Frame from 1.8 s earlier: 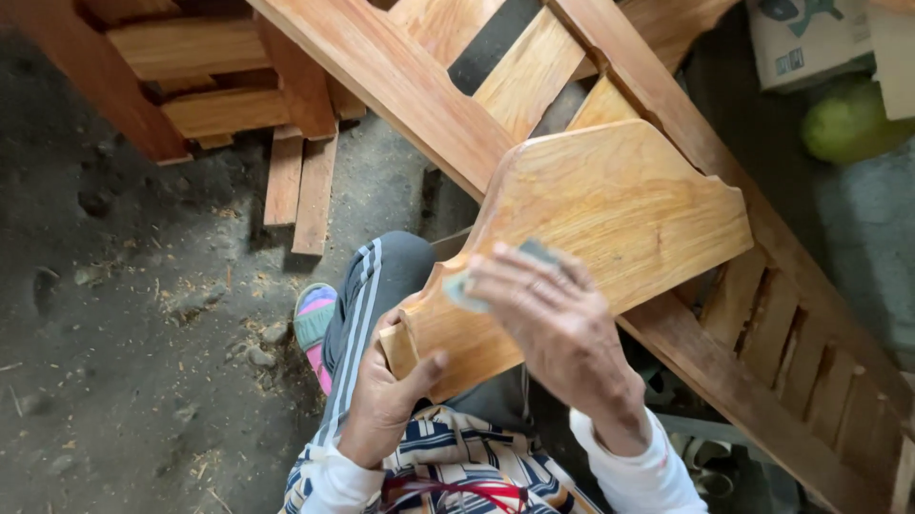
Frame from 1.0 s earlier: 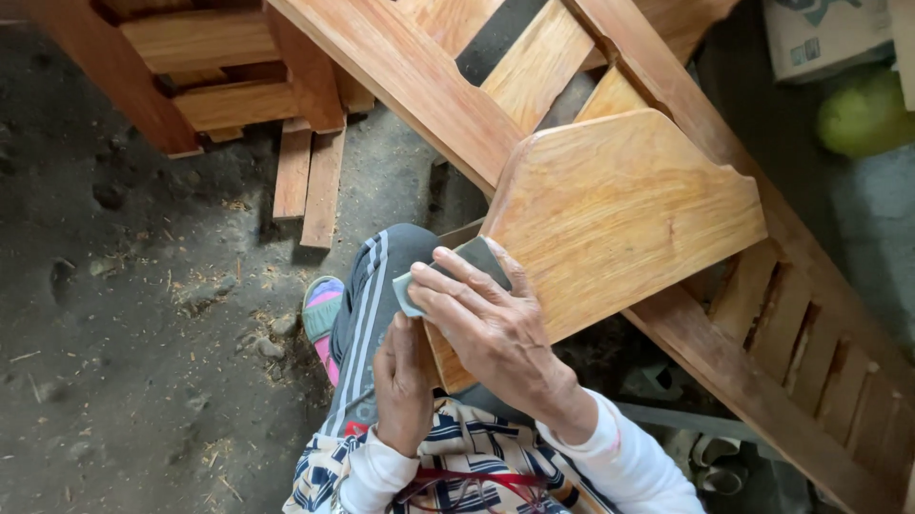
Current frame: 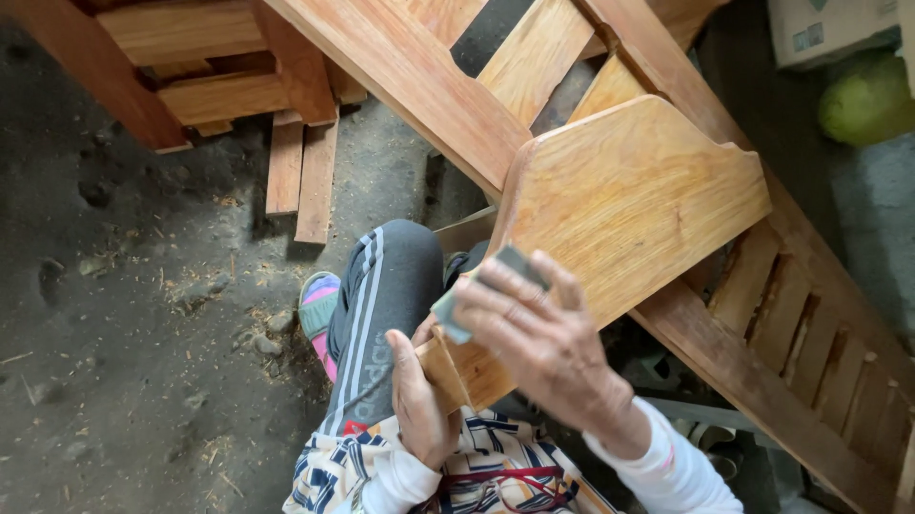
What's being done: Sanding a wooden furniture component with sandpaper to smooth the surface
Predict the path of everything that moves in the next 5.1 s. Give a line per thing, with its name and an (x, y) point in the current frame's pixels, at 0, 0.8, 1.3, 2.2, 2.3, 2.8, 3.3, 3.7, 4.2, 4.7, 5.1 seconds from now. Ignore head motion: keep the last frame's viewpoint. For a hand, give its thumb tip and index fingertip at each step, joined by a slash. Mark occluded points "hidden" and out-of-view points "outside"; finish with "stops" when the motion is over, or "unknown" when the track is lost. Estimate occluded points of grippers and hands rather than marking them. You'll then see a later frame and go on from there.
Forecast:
shaped wooden panel: (608, 226) (608, 227) (609, 223) (579, 232) (581, 231) (584, 227) (576, 225) (610, 227) (615, 226) (622, 229) (611, 230)
gray-green sandpaper pad: (489, 293) (474, 321) (465, 329) (636, 168) (600, 198) (664, 240) (619, 279) (496, 334) (532, 321) (634, 287) (523, 323)
left hand: (387, 344)/(445, 308) (392, 341)/(452, 312) (411, 326)/(442, 295) (428, 315)/(417, 283) (428, 314)/(416, 283) (402, 297)/(426, 272) (392, 297)/(412, 271) (416, 289)/(426, 263) (399, 289)/(419, 269) (402, 282)/(431, 265) (390, 288)/(418, 267)
right hand: (476, 328)/(460, 312) (453, 351)/(442, 339) (463, 345)/(447, 329) (607, 189)/(608, 167) (570, 221)/(569, 201) (637, 264)/(641, 244) (603, 311)/(603, 286) (489, 377)/(475, 361) (531, 369)/(516, 353) (626, 305)/(615, 297) (524, 364)/(515, 347)

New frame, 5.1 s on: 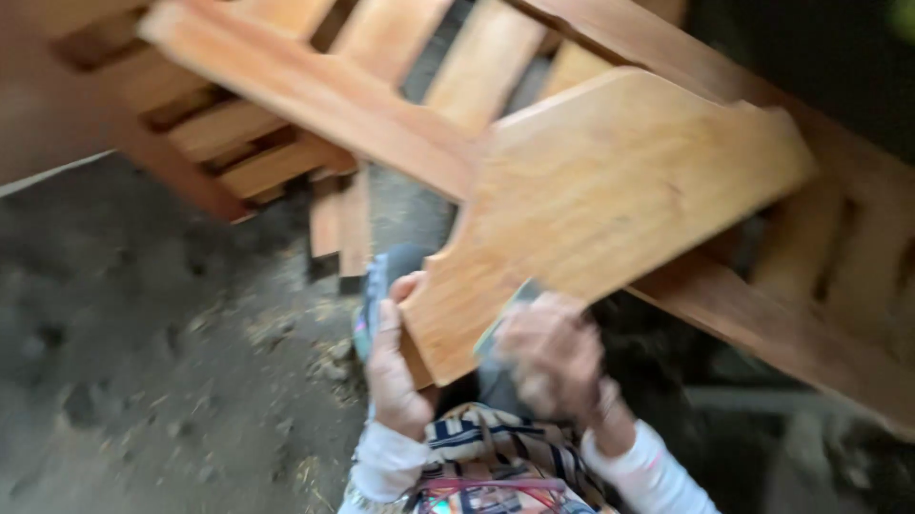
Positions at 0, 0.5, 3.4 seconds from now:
shaped wooden panel: (593, 207) (574, 207) (502, 216)
gray-green sandpaper pad: (510, 318) (469, 340) (534, 256)
left hand: (385, 305)/(413, 281) (387, 306)/(410, 279) (406, 295)/(379, 278)
right hand: (518, 357)/(504, 343) (472, 367)/(461, 346) (536, 266)/(526, 256)

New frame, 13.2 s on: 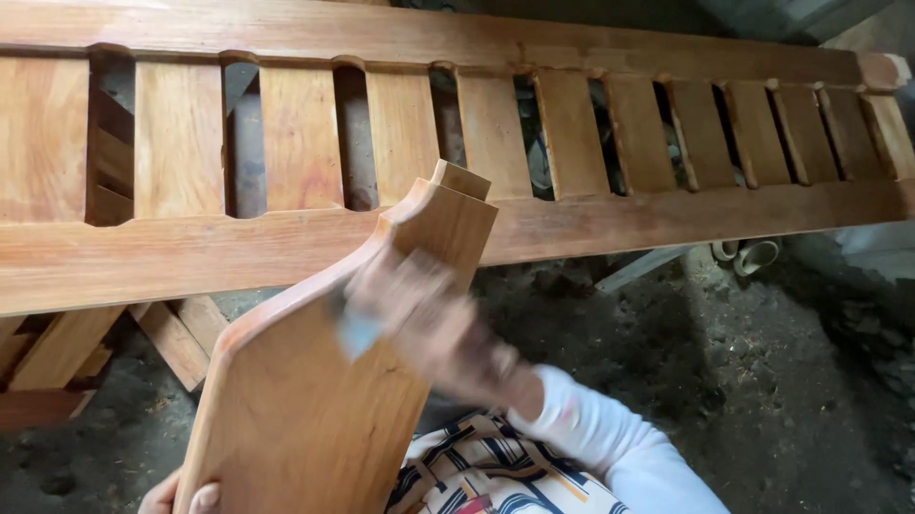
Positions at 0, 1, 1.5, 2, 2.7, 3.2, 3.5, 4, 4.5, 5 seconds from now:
shaped wooden panel: (315, 407) hidden hidden (332, 367) (341, 294) (344, 302) (344, 302) (345, 303) (356, 278) (338, 285)
gray-green sandpaper pad: (363, 314) (411, 204) (344, 360) (371, 261) (330, 366) (476, 197) (440, 255) (362, 365) (419, 260) (470, 198)
right hand: (367, 329)/(350, 306) (397, 228)/(372, 205) (336, 367)/(312, 364) (369, 288)/(344, 291) (344, 395)/(320, 383) (477, 223)/(451, 226) (456, 278)/(432, 278) (381, 394)/(356, 388) (424, 286)/(409, 289) (478, 229)/(454, 218)

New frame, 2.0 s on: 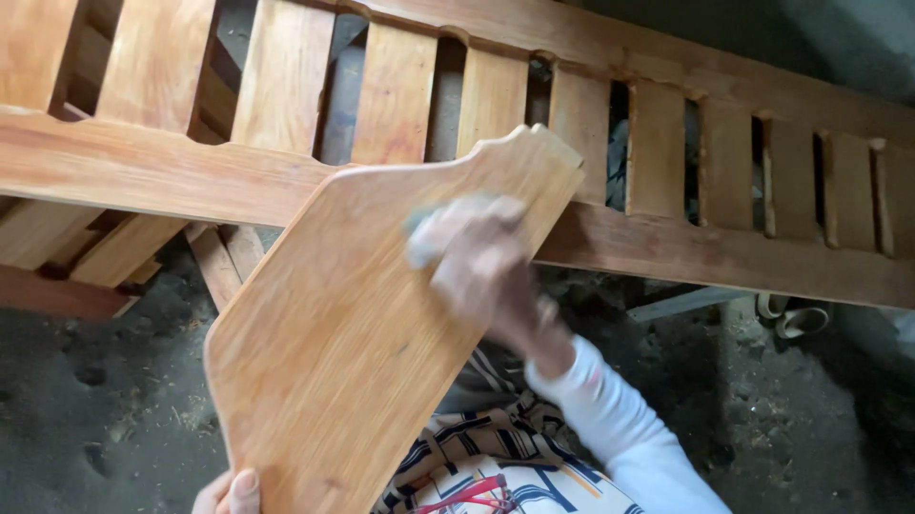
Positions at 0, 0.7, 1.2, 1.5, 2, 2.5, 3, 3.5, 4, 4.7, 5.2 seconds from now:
shaped wooden panel: (357, 328) (396, 256) (381, 269) (383, 268) (388, 268) (425, 241) (411, 242) (408, 243) (417, 239) (418, 231) (411, 227)
gray-green sandpaper pad: (450, 226) (390, 318) (561, 187) (515, 236) (417, 325) (498, 234) (557, 186) (439, 240) (292, 383) (257, 358) (304, 239)
left hand: (252, 476)/(265, 463) (264, 361)/(248, 356) (171, 440)/(170, 410) unknown
right hand: (442, 251)/(418, 248) (398, 349)/(379, 332) (555, 213)/(528, 211) (526, 261)/(501, 257) (430, 357)/(408, 346) (497, 262)/(480, 261) (555, 218)/(535, 203) (432, 262)/(423, 259) (296, 414)/(272, 415) (266, 377)/(240, 378) (314, 287)/(288, 280)

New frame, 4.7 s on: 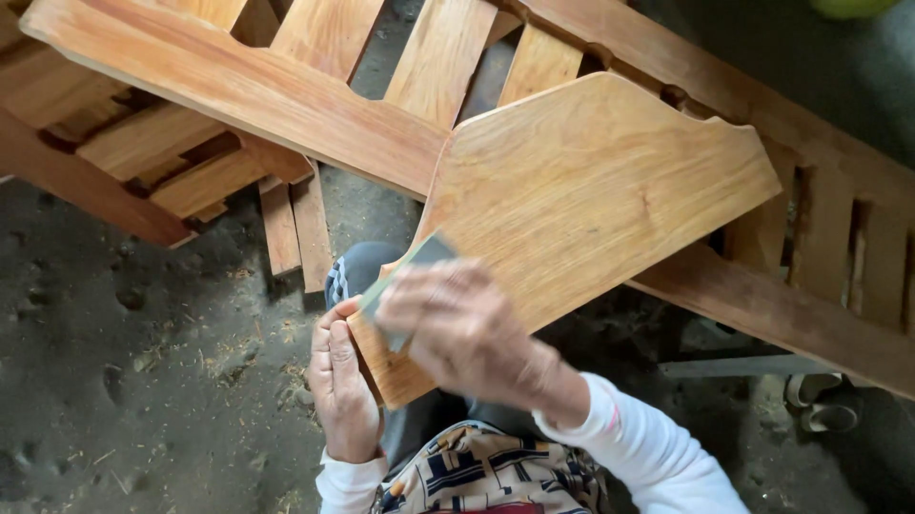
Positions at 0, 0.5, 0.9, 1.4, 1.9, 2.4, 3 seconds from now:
shaped wooden panel: (558, 217) (549, 212) (529, 234) (502, 233) (467, 236) (502, 225) (548, 207)
gray-green sandpaper pad: (409, 288) (465, 196) (665, 148) (504, 285) (664, 163) (736, 151) (675, 199)
left hand: (337, 327)/(362, 302) (330, 326)/(361, 301) (366, 336)/(345, 304) (315, 333)/(309, 308) (279, 324)/(284, 302) (304, 301)/(309, 282) (420, 235)/(381, 194)
right hand: (411, 309)/(391, 302) (458, 242)/(441, 228) (657, 177)/(640, 164) (504, 305)/(485, 292) (640, 182)/(625, 167) (724, 179)/(712, 149) (666, 232)/(651, 210)

